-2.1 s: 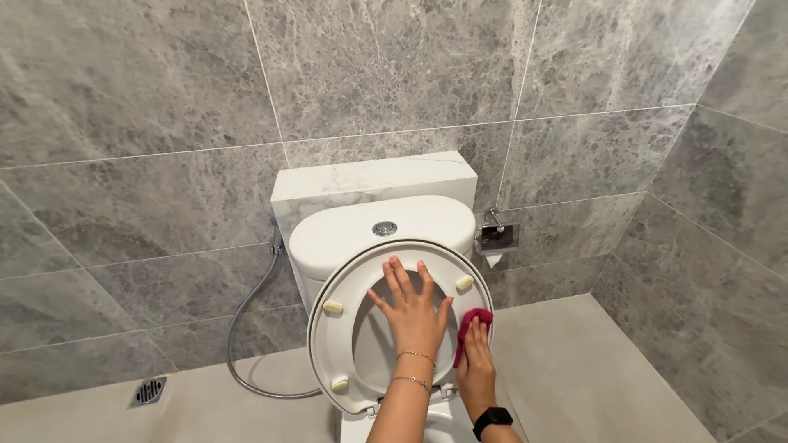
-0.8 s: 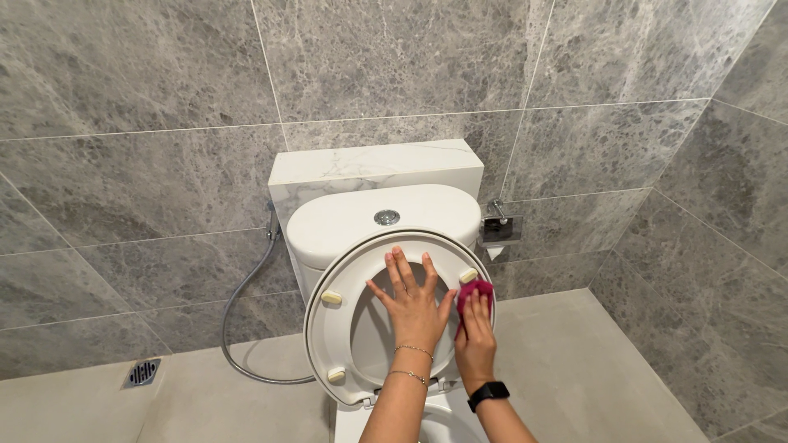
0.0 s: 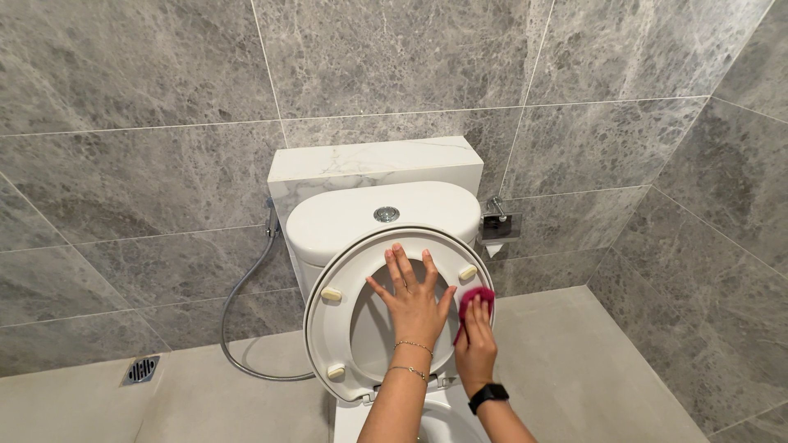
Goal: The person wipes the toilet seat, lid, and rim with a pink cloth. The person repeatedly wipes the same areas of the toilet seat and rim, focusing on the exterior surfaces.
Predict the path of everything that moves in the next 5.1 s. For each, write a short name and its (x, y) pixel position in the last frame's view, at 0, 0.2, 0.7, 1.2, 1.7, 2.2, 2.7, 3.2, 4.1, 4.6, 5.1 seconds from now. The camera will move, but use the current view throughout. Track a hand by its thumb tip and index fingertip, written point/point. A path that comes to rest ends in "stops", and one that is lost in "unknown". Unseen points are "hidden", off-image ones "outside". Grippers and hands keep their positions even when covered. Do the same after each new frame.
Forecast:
pink cloth: (477, 303) (473, 292) (472, 290) (474, 315) (343, 312) (344, 316) (345, 318) (348, 340) (398, 321) (394, 316) (411, 270)
left hand: (452, 287)/(426, 252) (452, 286)/(426, 252) (452, 286)/(425, 253) (438, 302)/(420, 260) (362, 372)/(330, 345) (356, 390)/(335, 363) (342, 403)/(331, 376) (341, 408)/(327, 374) (368, 352)/(347, 307) (389, 352)/(347, 311) (390, 351)/(345, 312)
right hand: (468, 323)/(471, 299) (467, 317)/(468, 293) (466, 312)/(465, 292) (468, 329)/(470, 308) (348, 339)/(332, 322) (348, 342)/(335, 326) (348, 347)/(332, 330) (348, 364)/(337, 348) (394, 347)/(376, 336) (391, 341)/(371, 326) (418, 292)/(403, 268)

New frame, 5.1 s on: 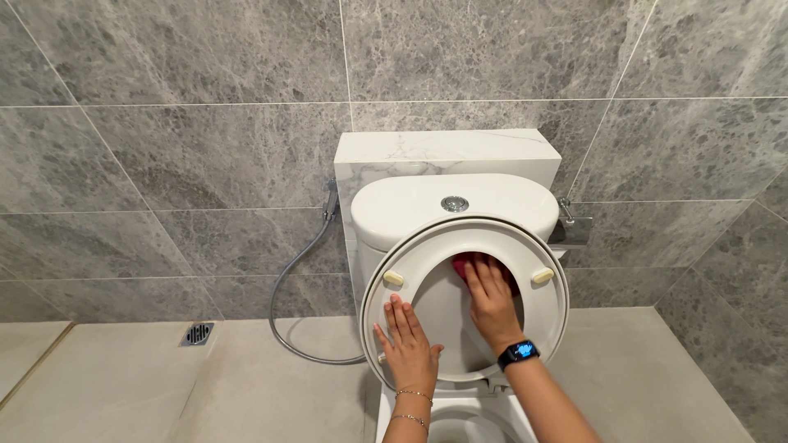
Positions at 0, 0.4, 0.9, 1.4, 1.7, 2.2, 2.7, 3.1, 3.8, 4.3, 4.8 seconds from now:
pink cloth: (475, 266) (449, 305) (483, 297) (470, 276) (464, 300) (486, 275) (456, 340) (473, 287) (459, 287) (486, 302) (527, 428)
left hand: (443, 347)/(402, 301) (437, 349)/(403, 301) (441, 348)/(403, 302) (439, 351)/(404, 303) (439, 350)/(402, 304) (439, 350)/(402, 305) (423, 342)/(404, 304) (418, 343)/(402, 304) (416, 343)/(402, 304) (419, 349)/(403, 306) (473, 423)/(467, 374)
right hand: (481, 291)/(468, 263) (440, 338)/(428, 307) (476, 325)/(468, 292) (470, 302)/(451, 276) (461, 326)/(446, 300) (483, 300)/(472, 272) (453, 373)/(436, 358) (471, 318)/(451, 297) (458, 316)/(436, 296) (491, 326)/(475, 310) outside/(513, 413)

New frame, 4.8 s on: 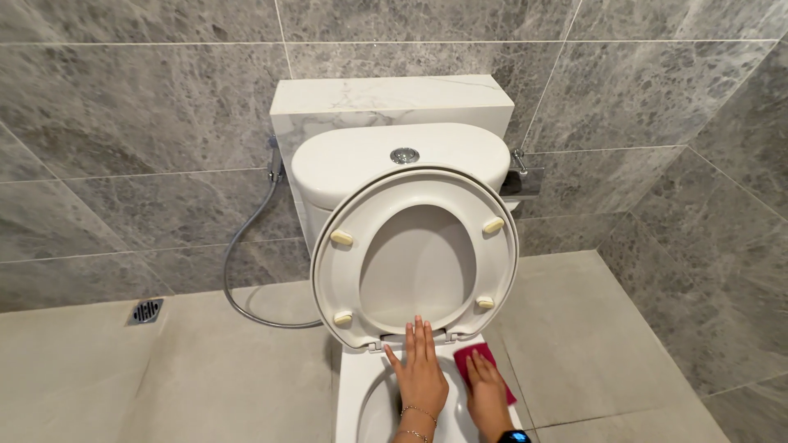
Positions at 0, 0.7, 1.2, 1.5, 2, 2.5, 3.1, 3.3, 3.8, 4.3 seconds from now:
pink cloth: (480, 367) (473, 344) (475, 348) (474, 344) (474, 342) (474, 342) (475, 352) (471, 348) (473, 346) (479, 360)
left hand: (429, 368)/(423, 324) (426, 366)/(422, 321) (461, 390)/(449, 352) (462, 389)/(451, 353) (462, 393)/(448, 351) (455, 400)/(447, 350) stops
right hand: (471, 382)/(468, 355) (465, 355)/(461, 333) (463, 365)/(464, 341) (462, 357)/(461, 333) (464, 350)/(457, 331) (464, 355)/(460, 333) (463, 365)/(462, 337) (457, 356)/(457, 332) (458, 353)/(459, 333) (472, 377)/(469, 348)

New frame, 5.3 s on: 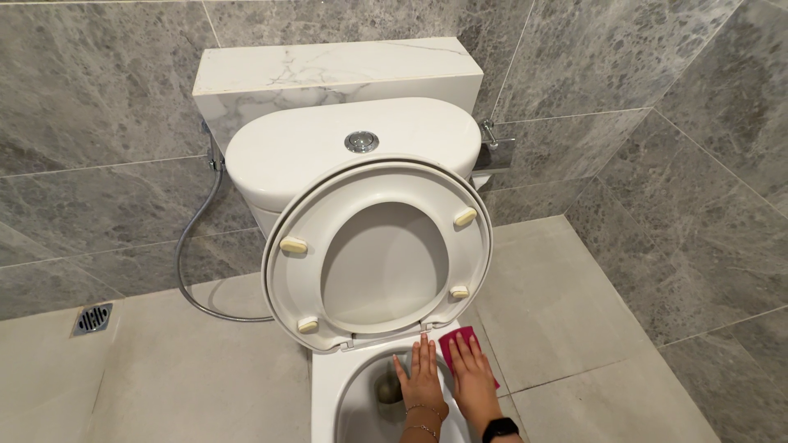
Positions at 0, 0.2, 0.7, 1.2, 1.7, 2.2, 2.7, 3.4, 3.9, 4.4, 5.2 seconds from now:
pink cloth: (464, 349) (457, 331) (459, 332) (470, 354) (470, 357) (487, 394) (496, 423) outside outside outside outside
left hand: (431, 397)/(428, 340) (431, 394)/(429, 339) (432, 393)/(429, 337) (486, 440)/(461, 396) outside/(494, 439) outside outside outside outside outside outside
right hand: (457, 369)/(452, 337) (450, 344)/(448, 320) (458, 354)/(452, 327) (469, 381)/(461, 347) (472, 380)/(462, 351) (488, 420)/(478, 387) outside/(486, 411) outside/(480, 439) outside outside outside

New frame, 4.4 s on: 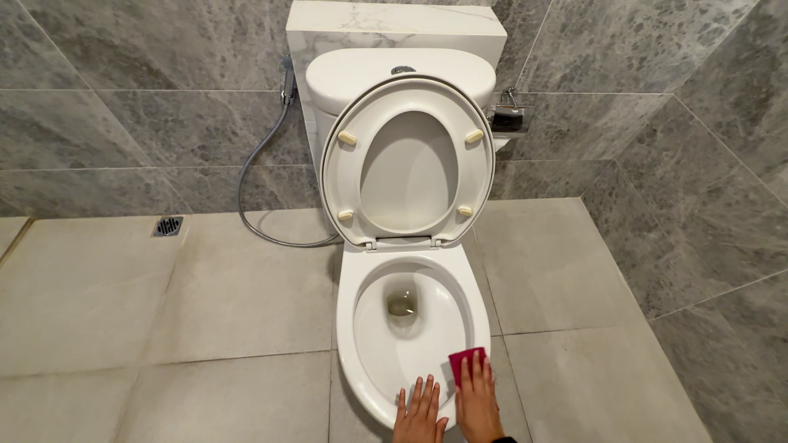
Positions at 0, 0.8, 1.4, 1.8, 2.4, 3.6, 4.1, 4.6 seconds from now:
pink cloth: (469, 365) (449, 398) (406, 398) (394, 391) (372, 376) (347, 304) (346, 286) (342, 271)
left hand: (451, 413)/(438, 377) (437, 415)/(420, 378) (376, 410)/(364, 377) (367, 417)/(357, 380) (364, 408)/(350, 381) (392, 344)/(360, 332) (385, 333)/(351, 327) (376, 332)/(344, 326)
right hand: (451, 389)/(461, 356) (431, 419)/(429, 382) (403, 423)/(381, 395) (400, 419)/(377, 389) (373, 404)/(356, 375) (359, 317)/(338, 305) (361, 300)/(338, 288) (355, 284)/(335, 272)

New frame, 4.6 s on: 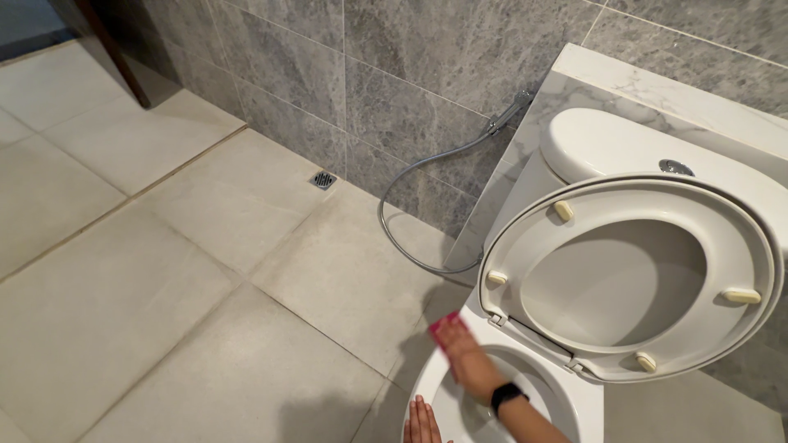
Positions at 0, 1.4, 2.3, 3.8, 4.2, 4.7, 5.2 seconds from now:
pink cloth: (448, 330) (468, 309) (488, 338) (531, 353) (544, 361) (566, 381) (585, 403)
left hand: (452, 426)/(422, 393) (429, 392)/(429, 392) (465, 374)/(460, 338) stops
right hand: (454, 352)/(441, 326) (449, 320)/(464, 300) (479, 362)/(481, 330) (513, 362)/(524, 336) (521, 370)/(534, 345) (563, 410)/(568, 382) (566, 404)/(573, 384)

